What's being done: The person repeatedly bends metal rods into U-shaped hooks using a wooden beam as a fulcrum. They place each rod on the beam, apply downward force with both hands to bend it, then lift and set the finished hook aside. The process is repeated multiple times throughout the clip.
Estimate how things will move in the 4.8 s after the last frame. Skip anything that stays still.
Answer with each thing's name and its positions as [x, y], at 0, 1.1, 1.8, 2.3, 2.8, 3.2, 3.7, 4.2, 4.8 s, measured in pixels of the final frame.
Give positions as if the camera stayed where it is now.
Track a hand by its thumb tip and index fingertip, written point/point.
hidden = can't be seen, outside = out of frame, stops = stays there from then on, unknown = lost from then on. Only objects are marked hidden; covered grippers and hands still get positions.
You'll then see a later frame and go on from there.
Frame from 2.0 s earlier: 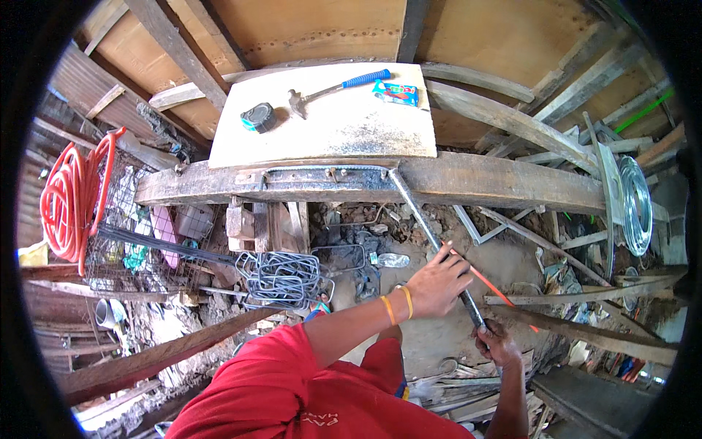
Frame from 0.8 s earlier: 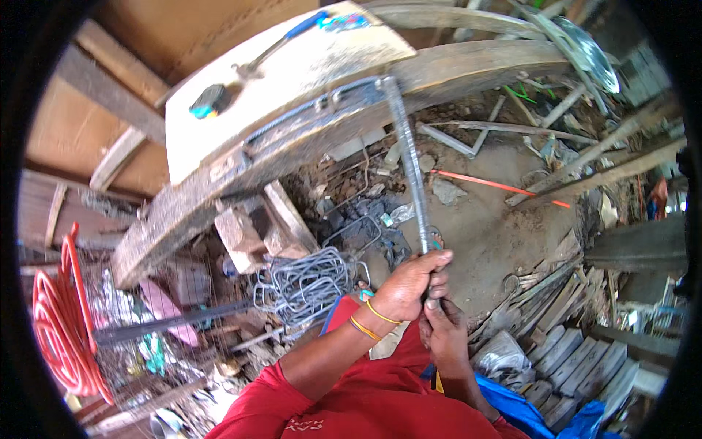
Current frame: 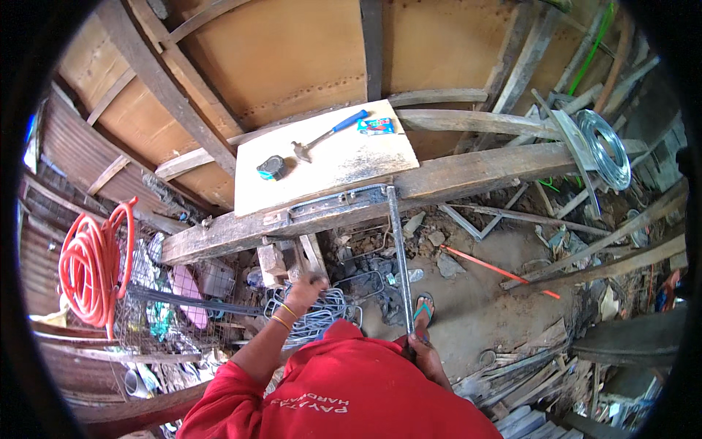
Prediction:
metal pipe lever: [401, 261] [384, 246] [449, 200] [454, 175] [451, 185] [449, 186] [450, 185] [450, 183] [451, 234]
bent steel rebar rod: [335, 196] [330, 176] [321, 218] [348, 221] [345, 223] [345, 225] stops
left hand: [325, 280]/[323, 281] [304, 202]/[298, 189] [316, 272]/[319, 287] [357, 265]/[363, 276] [349, 265]/[355, 277] [349, 264]/[355, 276] [349, 264]/[357, 276] [348, 265]/[356, 276] [355, 255]/[361, 269]
right hand: [412, 335]/[407, 347] [382, 362]/[395, 369] [531, 219]/[536, 205] [516, 168]/[515, 155] [506, 180]/[511, 170] [507, 180]/[513, 171] [507, 182]/[514, 173] [504, 182]/[515, 175] [487, 282]/[513, 284]

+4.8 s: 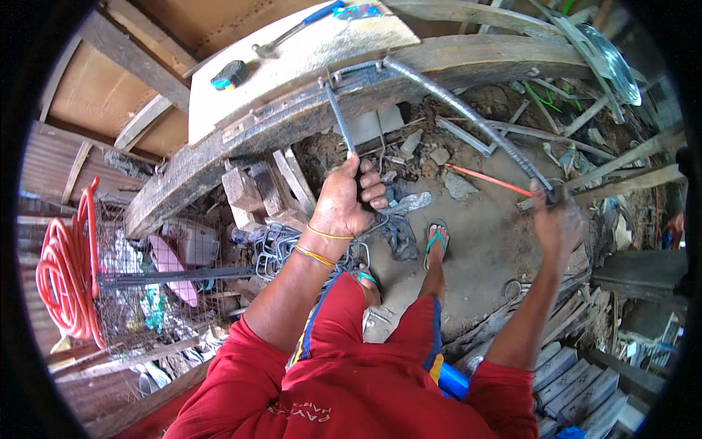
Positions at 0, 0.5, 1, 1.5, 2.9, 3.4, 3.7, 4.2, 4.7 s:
metal pipe lever: [477, 121] [473, 118] [467, 116] [413, 140] [438, 128] [437, 81] [388, 110] [475, 57] [460, 66]
bent steel rebar rod: [338, 113] [339, 113] [339, 113] [339, 113] [343, 112] [273, 44] [214, 122] [307, 125] [320, 128]
left hand: [352, 153]/[364, 171] [504, 195]/[506, 187] [527, 147]/[529, 165] [448, 234]/[441, 235] [367, 162]/[382, 172] [291, 107]/[338, 107] [166, 107]/[197, 101] [231, 154]/[238, 160] [249, 149]/[255, 155]
right hand: [537, 178]/[562, 185] [536, 191]/[552, 201] [540, 210]/[545, 206] [427, 284]/[434, 282] [483, 240]/[476, 251] [476, 236]/[486, 248] [494, 187]/[506, 183] [540, 53]/[540, 44] [516, 57]/[514, 48]

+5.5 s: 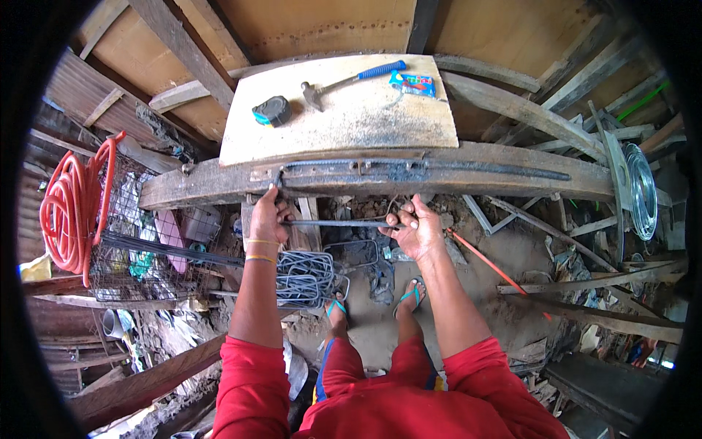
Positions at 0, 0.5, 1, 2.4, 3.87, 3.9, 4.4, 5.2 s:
metal pipe lever: [499, 168] [499, 168] [489, 172] [479, 174] [477, 219] [477, 216] [477, 220] [482, 222]
left hand: [272, 185]/[276, 195] [273, 186]/[275, 198] [270, 188]/[275, 198] [269, 190]/[275, 199] [269, 190]/[274, 196] [269, 189]/[273, 195] [323, 243]/[332, 244] [524, 244]/[521, 258]
right hand: [417, 195]/[411, 213] [430, 201]/[427, 200] [542, 183]/[545, 169] [539, 183]/[544, 175] [529, 274]/[533, 265] [528, 274]/[533, 264] [526, 273]/[531, 265] [522, 297]/[524, 296]

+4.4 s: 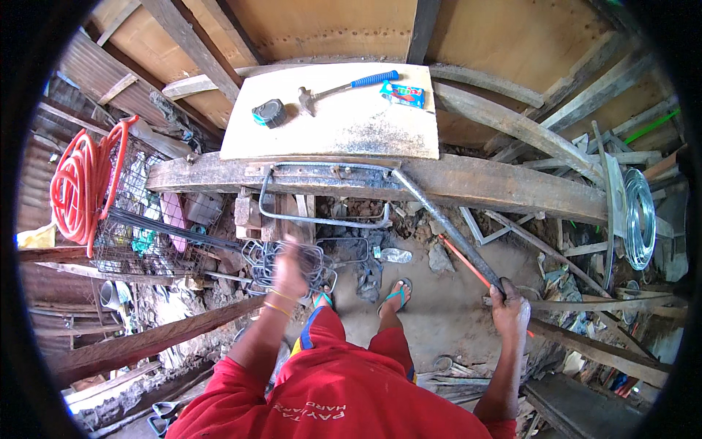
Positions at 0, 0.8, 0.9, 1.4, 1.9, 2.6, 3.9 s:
metal pipe lever: [451, 230] [456, 233] [446, 246] [383, 256] [386, 284] [385, 258] [376, 254]
left hand: [304, 237]/[313, 239] [495, 259]/[490, 272] [480, 276]/[474, 289] [386, 307]/[386, 316] [258, 213]/[269, 217] [376, 290]/[378, 293] [319, 246]/[329, 257]
right hand: [495, 288]/[502, 280] [491, 311]/[493, 310] [466, 328]/[470, 326] [356, 340]/[359, 346] [361, 390]/[366, 385] [359, 343]/[363, 338] [338, 334]/[335, 339]

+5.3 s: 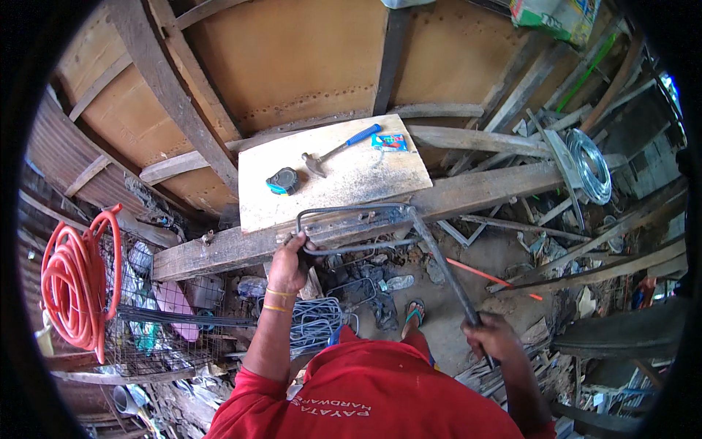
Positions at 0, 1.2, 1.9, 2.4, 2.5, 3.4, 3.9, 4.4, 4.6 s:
metal pipe lever: [446, 272] [464, 185] [480, 234] [472, 207] [468, 206] [460, 198] [458, 200] [466, 232] [461, 253]
bent steel rebar rod: [353, 228] [397, 257] [391, 264] [390, 265] [390, 265] [395, 264] [395, 263] [401, 262] [403, 261]
left hand: [302, 237]/[307, 241] [377, 284]/[385, 295] [369, 287]/[378, 300] [368, 287]/[376, 301] [367, 288]/[375, 302] [371, 286]/[379, 299] [371, 285]/[381, 298] [378, 276]/[387, 291] [379, 277]/[389, 291]
right hand: [467, 331]/[468, 338] [517, 183]/[518, 168] [523, 251]/[529, 251] [517, 210]/[521, 203] [514, 206]/[518, 199] [508, 202]/[509, 189] [508, 202]/[514, 192] [508, 275]/[519, 270] [494, 302]/[504, 300]

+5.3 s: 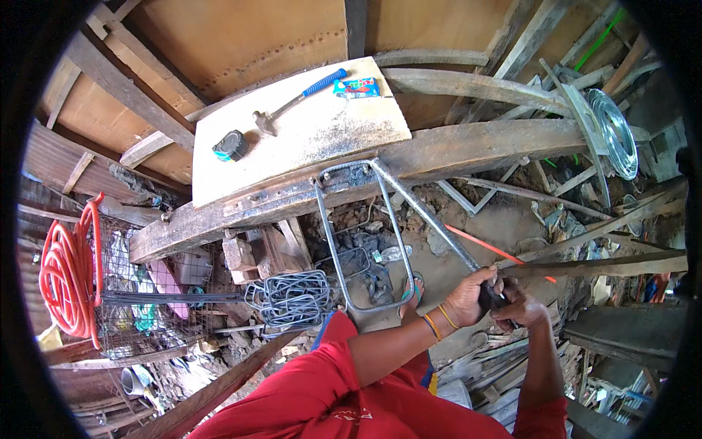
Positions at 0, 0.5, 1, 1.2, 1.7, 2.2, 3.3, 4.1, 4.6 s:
metal pipe lever: [435, 225] [397, 246] [399, 272] [439, 305] [428, 233] [423, 275] [402, 305] [365, 289] [385, 304]
bent steel rebar rod: [364, 236] [364, 236] [364, 236] [365, 236] [359, 232] [310, 304] hidden hidden hidden
left hand: [491, 264]/[490, 278] [419, 327]/[416, 331] [372, 321]/[381, 310] [345, 284]/[357, 280] [348, 264]/[355, 280] [324, 349]/[336, 354] [184, 304]/[188, 304] [108, 292]/[108, 298] [139, 305]/[140, 309]
right hand: [491, 315]/[495, 297] [396, 352]/[402, 357] [405, 367]/[412, 359] [445, 390]/[454, 390] [492, 288]/[503, 282] [486, 291]/[491, 283] [374, 275]/[390, 266] [334, 264]/[352, 258] [385, 292]/[402, 289]

